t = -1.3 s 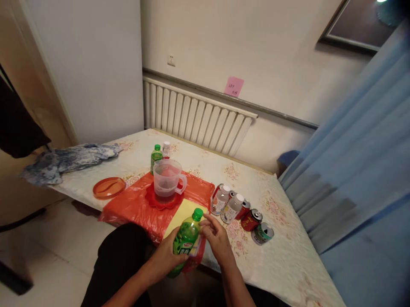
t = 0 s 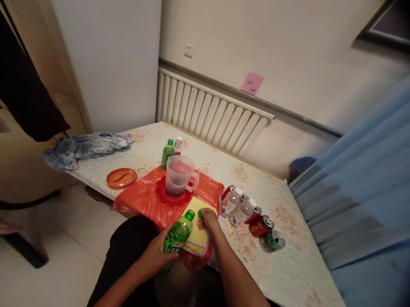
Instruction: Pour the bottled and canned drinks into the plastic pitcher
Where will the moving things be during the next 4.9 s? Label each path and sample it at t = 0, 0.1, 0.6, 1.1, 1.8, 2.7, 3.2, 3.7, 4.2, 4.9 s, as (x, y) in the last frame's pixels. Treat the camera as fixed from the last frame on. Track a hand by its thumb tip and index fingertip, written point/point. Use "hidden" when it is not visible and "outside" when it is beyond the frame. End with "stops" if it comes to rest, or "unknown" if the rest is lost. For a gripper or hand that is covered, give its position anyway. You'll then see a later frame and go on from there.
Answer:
green tea bottle: (177, 238) (175, 237) (171, 234) (168, 232) (179, 234) (198, 243) (200, 245) stops
clear plastic pitcher: (179, 177) (179, 177) (179, 177) (178, 177) (224, 204) (259, 249) (261, 248) stops
left hand: (175, 254)/(179, 226) (174, 253)/(178, 225) (174, 248)/(175, 221) (170, 246)/(172, 220) (181, 251)/(180, 225) (195, 263)/(197, 232) (194, 263)/(198, 234) stops
right hand: (201, 210)/(200, 213) (200, 210)/(199, 214) (199, 183)/(199, 182) (190, 172)/(192, 180) (247, 189)/(253, 202) (281, 231)/(275, 225) (278, 228)/(273, 224) (275, 229)/(271, 224) stops

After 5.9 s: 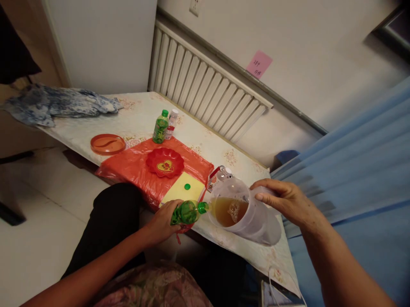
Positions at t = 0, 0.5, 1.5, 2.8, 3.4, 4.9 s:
green tea bottle: (185, 213) (185, 214) (185, 215) (181, 212) (170, 204) (192, 206)
clear plastic pitcher: (245, 212) (245, 212) (243, 213) (234, 209) (202, 162) (172, 148)
left hand: (179, 225)/(185, 203) (178, 226)/(184, 204) (179, 226)/(184, 205) (177, 225)/(182, 203) (174, 218)/(173, 198) (189, 220)/(187, 197)
right hand: (254, 194)/(251, 194) (254, 195)/(251, 195) (252, 196)/(249, 196) (249, 192)/(247, 191) (227, 152)/(229, 158) (186, 221)/(189, 201)

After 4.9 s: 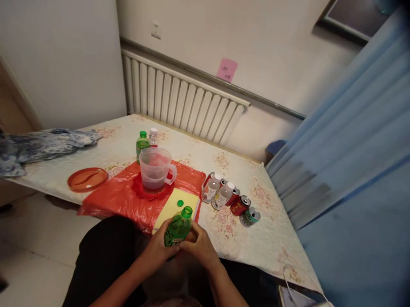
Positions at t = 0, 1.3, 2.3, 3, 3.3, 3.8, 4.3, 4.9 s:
green tea bottle: (178, 229) (233, 212) (233, 207) stops
green bottle cap: (180, 203) (180, 203) (181, 203) (206, 228) (208, 231) (243, 209) (250, 191) (246, 193)
left hand: (183, 243)/(178, 218) (181, 234)/(182, 223) (181, 207)/(181, 200) (208, 224)/(204, 225) (213, 229)/(207, 231) (192, 210)/(190, 210) (183, 209)/(184, 209) (182, 209)/(184, 209)
right hand: (177, 247)/(179, 223) (231, 213)/(236, 207) (237, 217)/(242, 214) (207, 231)/(206, 222) (208, 234)/(206, 225) (243, 213)/(242, 206) (252, 195)/(246, 189) (248, 196)/(241, 191)

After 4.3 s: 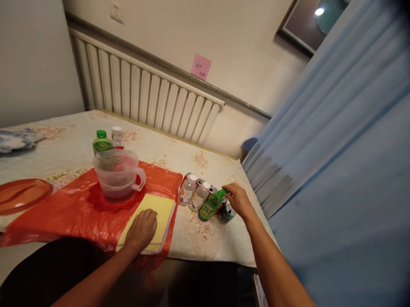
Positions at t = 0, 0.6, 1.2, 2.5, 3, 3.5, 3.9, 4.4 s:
green bottle cap: (225, 190) (221, 192) (221, 192) (219, 197) stops
green tea bottle: (103, 148) (103, 148) (103, 148) (103, 148) (89, 154) (71, 162) (53, 170) (87, 214)
green bottle cap: (101, 134) (101, 134) (101, 134) (101, 134) (83, 137) (57, 140) (29, 144) (75, 186)
left hand: (155, 218)/(157, 217) (154, 218)/(156, 218) (154, 219)/(157, 218) (92, 172)/(76, 166) unknown
right hand: (226, 194)/(220, 189) (223, 195)/(216, 191) (223, 196)/(217, 189) (153, 225)/(146, 227) stops

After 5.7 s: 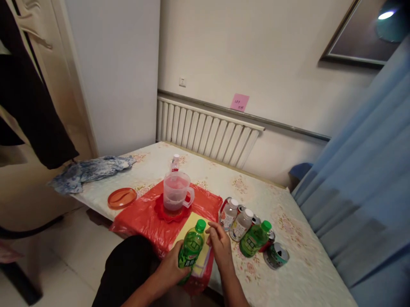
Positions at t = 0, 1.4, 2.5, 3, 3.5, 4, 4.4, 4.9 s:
clear plastic pitcher: (176, 192) (176, 192) (176, 192) (175, 189) (201, 200) (240, 244) (254, 259) (257, 262)
green tea bottle: (191, 248) (181, 252) (164, 242) (160, 244) (168, 249) (188, 252) (197, 257) (199, 262)
green bottle cap: (201, 225) (212, 227) (203, 227) stops
left hand: (187, 269)/(191, 244) (180, 269)/(182, 244) (168, 255)/(166, 236) (164, 259)/(164, 238) (170, 269)/(173, 241) (185, 273)/(188, 245) (192, 279)/(196, 249) (198, 282)/(198, 255)
right hand: (211, 228)/(207, 225) (211, 230)/(212, 222) (192, 202)/(195, 197) (187, 185)/(189, 191) (215, 186)/(221, 196) (255, 220)/(261, 227) (267, 236)/(265, 228) (265, 240)/(263, 231)

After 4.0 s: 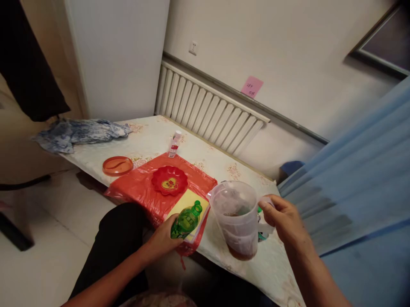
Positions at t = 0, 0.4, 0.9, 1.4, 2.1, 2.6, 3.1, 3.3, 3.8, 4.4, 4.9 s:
clear plastic pitcher: (237, 219) (250, 232) (252, 235) (251, 235) stops
green tea bottle: (186, 222) (193, 227) (194, 231) (193, 233) stops
left hand: (180, 238)/(184, 216) (186, 243)/(191, 220) (192, 246)/(193, 225) (191, 246)/(192, 225) (192, 244)/(191, 227) (191, 245)/(191, 227) stops
right hand: (258, 201)/(260, 208) (268, 215)/(265, 209) (266, 218)/(262, 211) (260, 218)/(257, 211) (254, 215)/(252, 211) (253, 214)/(251, 210) (254, 216)/(252, 211) (255, 216)/(252, 211) (253, 217)/(252, 212) stops

